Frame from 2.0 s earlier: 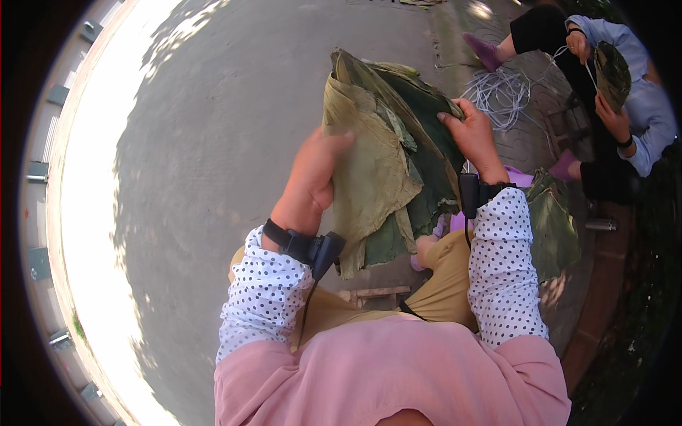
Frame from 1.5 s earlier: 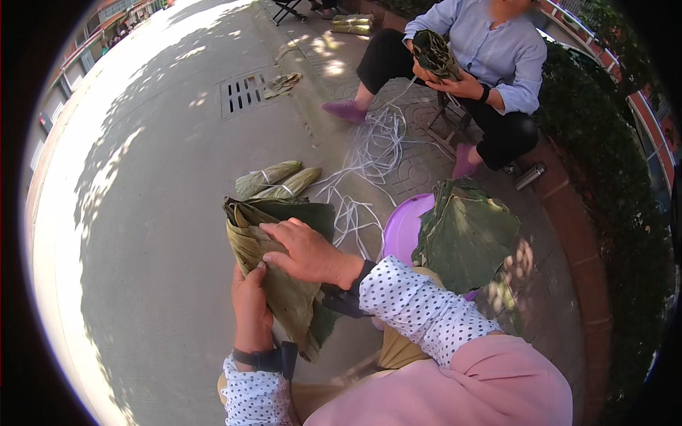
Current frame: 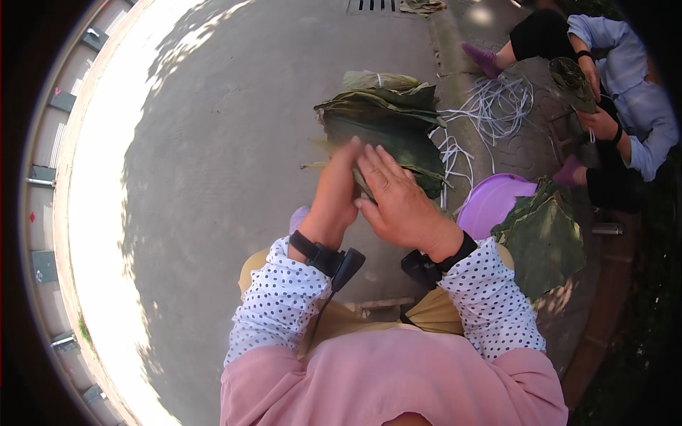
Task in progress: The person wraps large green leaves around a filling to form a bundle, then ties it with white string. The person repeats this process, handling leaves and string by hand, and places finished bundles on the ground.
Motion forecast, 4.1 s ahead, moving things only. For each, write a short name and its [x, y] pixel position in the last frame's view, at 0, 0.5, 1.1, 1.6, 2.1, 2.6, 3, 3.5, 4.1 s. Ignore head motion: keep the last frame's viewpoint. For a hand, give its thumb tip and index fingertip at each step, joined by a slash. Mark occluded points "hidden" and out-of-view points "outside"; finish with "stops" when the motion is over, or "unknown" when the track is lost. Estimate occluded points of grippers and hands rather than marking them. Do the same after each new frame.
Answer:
stack of large green leaves: [384, 136] [381, 146] [368, 153] [383, 159] [386, 170] [372, 173] [372, 162] [363, 150] [381, 167]
folded lotus leaf with pale underside: hidden hidden hidden hidden hidden [407, 136] [417, 132] [449, 126] [411, 136]
left hand: [352, 140]/[363, 144] [340, 135]/[359, 132] [341, 152]/[354, 149] [364, 159]/[373, 155] [387, 164]/[386, 149] [364, 151]/[364, 149] [348, 144]/[354, 149] [331, 143]/[341, 143] [369, 160]/[372, 150]
right hand: [360, 203]/[363, 158] [385, 177]/[385, 140] [379, 176]/[385, 134] [391, 156]/[392, 130] [384, 152]/[395, 134] [413, 132]/[405, 129] [434, 120]/[422, 126] [480, 107]/[464, 98] [392, 145]/[402, 127]

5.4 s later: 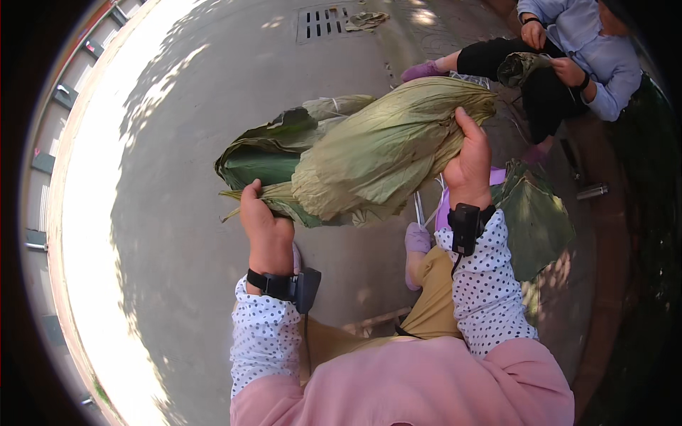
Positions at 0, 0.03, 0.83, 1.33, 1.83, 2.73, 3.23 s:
stack of large green leaves: [272, 170] [270, 168] [311, 177] [312, 177] [311, 180] [340, 206] [341, 206]
folded lotus leaf with pale underside: [389, 147] [386, 148] [618, 193] [538, 223] [529, 218] stops
left hand: [253, 181]/[260, 172] [253, 181]/[261, 172] [262, 175]/[275, 163] [262, 175]/[277, 165] [271, 170]/[282, 162] [320, 185]/[319, 164] [322, 180]/[323, 170]
right hand: [456, 109]/[445, 97] [457, 109]/[446, 97] [605, 188]/[612, 175] [506, 193]/[518, 185] [466, 176]/[463, 166] [353, 174]/[342, 170] [344, 179]/[338, 166]

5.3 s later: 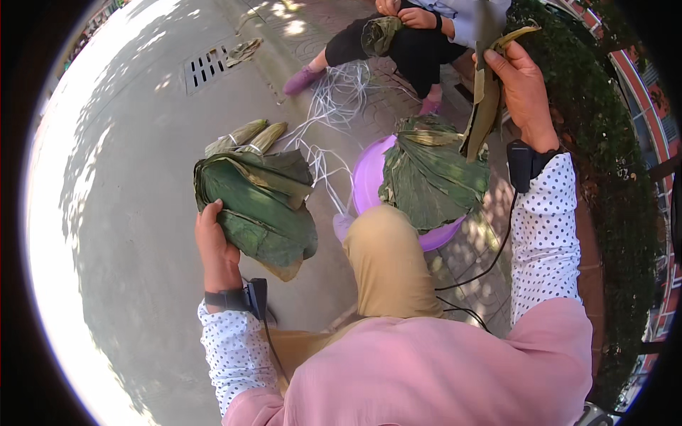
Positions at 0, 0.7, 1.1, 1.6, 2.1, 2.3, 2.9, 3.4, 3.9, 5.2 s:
stack of large green leaves: [258, 208] [261, 204] [262, 209] [271, 225] [279, 234] [272, 231] [234, 200] [261, 221] [289, 243] [267, 215]
narrow folded olive lotus leaf: [487, 85] [442, 158] [430, 158] stops
left hand: [220, 204]/[223, 196] [221, 205]/[230, 199] [232, 204]/[233, 184] [240, 220]/[231, 204] [241, 222]/[239, 211] [226, 217]/[226, 210] [200, 222]/[203, 216] [230, 211]/[224, 206] [258, 218]/[251, 212] [226, 210]/[230, 208]
right hand: [488, 54]/[478, 43] [419, 155]/[420, 134] [279, 157]/[266, 130] [258, 194]/[257, 193] [277, 180]/[270, 172] [272, 160]/[265, 147] [262, 249]/[238, 229] [244, 199]/[239, 188] [251, 195]/[247, 186] [241, 228]/[236, 196]

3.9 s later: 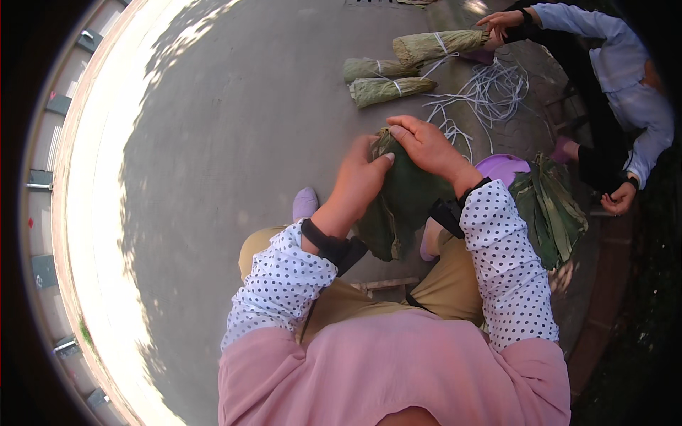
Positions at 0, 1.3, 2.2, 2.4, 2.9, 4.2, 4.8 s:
stack of large green leaves: [401, 197] [402, 159] [402, 164] [386, 144] [385, 138] [384, 147] [419, 140]
pale ribbed lotus leaf: hidden hidden [449, 127] [483, 110] [579, 166] [551, 209] [564, 228]
left hand: [388, 156]/[382, 146] [367, 130]/[369, 130] [360, 124]/[367, 122] [335, 120]/[348, 119] [323, 112]/[338, 108] [324, 118]/[336, 114] [375, 128]/[375, 123]
right hand: [395, 131]/[392, 120] [370, 155]/[381, 122] [422, 109]/[416, 98] [515, 94]/[500, 80] [636, 204]/[631, 181] [519, 194]/[531, 190] [379, 168]/[390, 129]

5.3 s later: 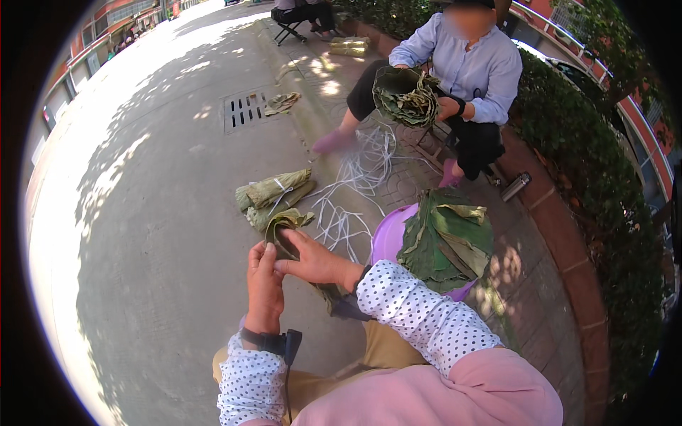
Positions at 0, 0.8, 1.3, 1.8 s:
stack of large green leaves: [300, 250] [278, 243] [290, 253] [288, 258]
green lotus leaf with pale folded side: hidden [328, 217] [478, 192] [479, 218]
left hand: [269, 246]/[268, 240] [230, 243]/[240, 238] stops
right hand: [278, 266]/[282, 229] [359, 181]/[337, 178] [531, 181]/[523, 170] [441, 221]/[453, 203]

